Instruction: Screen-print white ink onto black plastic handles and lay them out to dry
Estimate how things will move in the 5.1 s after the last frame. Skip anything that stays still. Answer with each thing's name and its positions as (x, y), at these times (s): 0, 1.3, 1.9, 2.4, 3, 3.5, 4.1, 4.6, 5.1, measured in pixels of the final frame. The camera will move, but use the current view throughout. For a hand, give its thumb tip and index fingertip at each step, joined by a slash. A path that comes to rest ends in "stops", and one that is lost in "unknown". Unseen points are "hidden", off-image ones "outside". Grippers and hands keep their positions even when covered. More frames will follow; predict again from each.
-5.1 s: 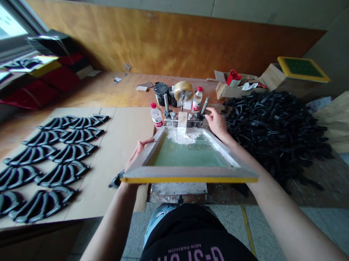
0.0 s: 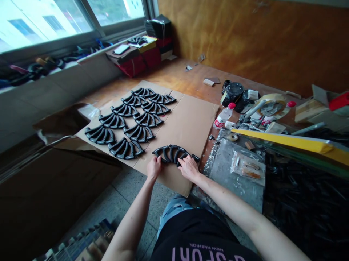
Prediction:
screen-printing frame with green mesh: (289, 145) (289, 145) (289, 145) (289, 145) (289, 145) (289, 145) (289, 145) (259, 165) (237, 180)
small ink-covered squeegee: (275, 129) (275, 129) (275, 129) (275, 129) (275, 129) (275, 129) (275, 129) (275, 129) (253, 159)
fan-shaped bunch of black handles: (172, 154) (178, 123) (185, 98) stops
black plastic handle: hidden hidden hidden hidden hidden (298, 212) (249, 166) hidden hidden
left hand: (160, 156)/(161, 162) (182, 134)/(179, 128) (190, 102)/(186, 100) (189, 120)/(187, 113) unknown
right hand: (179, 168)/(178, 160) (182, 144)/(182, 135) (174, 152)/(174, 143) (197, 147)/(195, 143) (295, 217)/(297, 210) (299, 216)/(299, 206) (249, 170)/(243, 165) (294, 164)/(296, 154) (257, 164)/(252, 162)

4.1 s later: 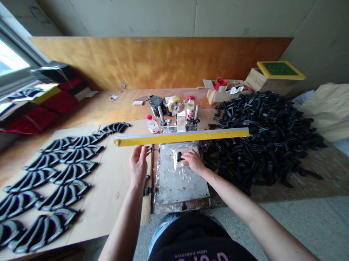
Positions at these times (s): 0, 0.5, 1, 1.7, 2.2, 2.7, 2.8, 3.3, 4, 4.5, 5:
screen-printing frame with green mesh: (183, 136) (184, 158) (184, 172) (184, 173) (184, 139) (179, 137) (179, 137) (179, 137) (184, 173) stops
small ink-covered squeegee: (181, 124) (181, 124) (182, 150) (180, 139) (182, 123) (182, 123) (182, 123) (182, 123) (183, 135) (183, 153) (180, 131)
black plastic handle: (183, 157) hidden hidden hidden (185, 156) (133, 182) (130, 188) (134, 185) stops
right hand: (185, 160)/(180, 158) (202, 138)/(199, 130) (184, 152)/(182, 152) (180, 144)/(176, 135) (192, 154)/(191, 149) (206, 158)/(202, 158) (210, 157)/(209, 155) (195, 155)/(192, 152) (190, 138)/(189, 130) (185, 158)/(184, 160) (184, 134)/(181, 125)

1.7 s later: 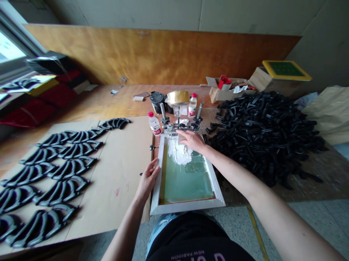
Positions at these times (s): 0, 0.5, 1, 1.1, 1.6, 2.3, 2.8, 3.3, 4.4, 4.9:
screen-printing frame with green mesh: (185, 173) (187, 138) (182, 136) (182, 136) (182, 136) (184, 172) (185, 171) (186, 173) (178, 135) (183, 135)
small ink-covered squeegee: (182, 138) (184, 122) (184, 122) (184, 122) (184, 122) (185, 134) (186, 153) (184, 130) (186, 125) (186, 125)
black plastic handle: hidden (187, 155) (133, 180) (130, 185) (135, 184) stops
black plastic handle: hidden hidden hidden hidden (194, 152) hidden hidden hidden (127, 188) (127, 188)
black plastic handle: hidden hidden hidden hidden hidden hidden hidden hidden (210, 154) (187, 156)
left hand: (160, 166)/(158, 161) (147, 138)/(154, 136) (138, 178)/(139, 189) (135, 182)/(133, 192) (139, 153)/(143, 156) (162, 170)/(158, 162) (162, 170)/(159, 164) (153, 162)/(157, 159) (132, 190)/(131, 200) (142, 139)/(148, 144)
right hand: (182, 143)/(178, 133) (193, 153)/(192, 148) (207, 157)/(204, 157) (211, 157)/(210, 155) (197, 154)/(194, 152) (192, 137)/(191, 129) (187, 157)/(186, 159) (186, 132)/(183, 123) (213, 159)/(208, 153) (189, 154)/(194, 152)

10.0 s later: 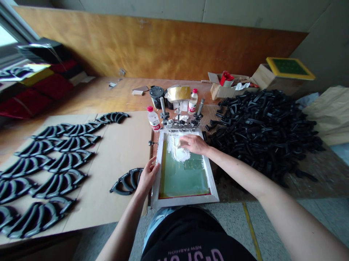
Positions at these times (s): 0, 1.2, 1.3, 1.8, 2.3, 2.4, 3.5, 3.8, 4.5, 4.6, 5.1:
screen-printing frame with green mesh: (184, 167) (187, 133) (187, 133) (187, 133) (186, 142) (186, 156) (183, 167) (187, 156) (200, 123) stops
small ink-covered squeegee: (182, 143) (183, 119) (183, 119) (183, 119) (183, 119) (183, 119) (182, 143) (182, 119) stops
black plastic handle: hidden hidden (223, 161) (182, 152) (185, 154) hidden hidden hidden (150, 184) (132, 196) (103, 204)
fan-shaped bunch of black handles: (127, 181) (127, 181) (127, 181) (127, 181) (127, 181) (127, 181) (127, 181) (127, 181) (127, 181) (127, 181) (101, 192)
left hand: (160, 163)/(157, 158) (118, 195)/(125, 199) unknown
right hand: (181, 148)/(179, 144) (221, 162)/(220, 159) (224, 164)/(223, 162) (178, 150)/(177, 151) (189, 148)/(189, 143) unknown

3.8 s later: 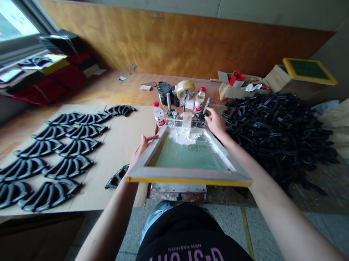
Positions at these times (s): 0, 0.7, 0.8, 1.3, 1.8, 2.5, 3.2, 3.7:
screen-printing frame with green mesh: (189, 154) (205, 122) stops
black plastic handle: hidden (150, 177) (132, 186) (105, 191) hidden hidden hidden hidden
fan-shaped bunch of black handles: (118, 178) (118, 178) (118, 178) (115, 178) (113, 173) (124, 125) (117, 121) (117, 121)
left hand: (146, 137)/(158, 137) (146, 174)/(155, 178) (125, 184)/(137, 188) (110, 188)/(118, 197) (127, 180)/(120, 174) (128, 133)/(126, 129) (125, 132)/(117, 125) (129, 152)/(120, 148)
right hand: (206, 119)/(206, 111) (153, 180)/(152, 177) (138, 184)/(137, 179) (127, 177)/(133, 174) (127, 175)/(130, 172) (125, 134)/(129, 131) (128, 145)/(128, 145) (219, 169)/(222, 168)

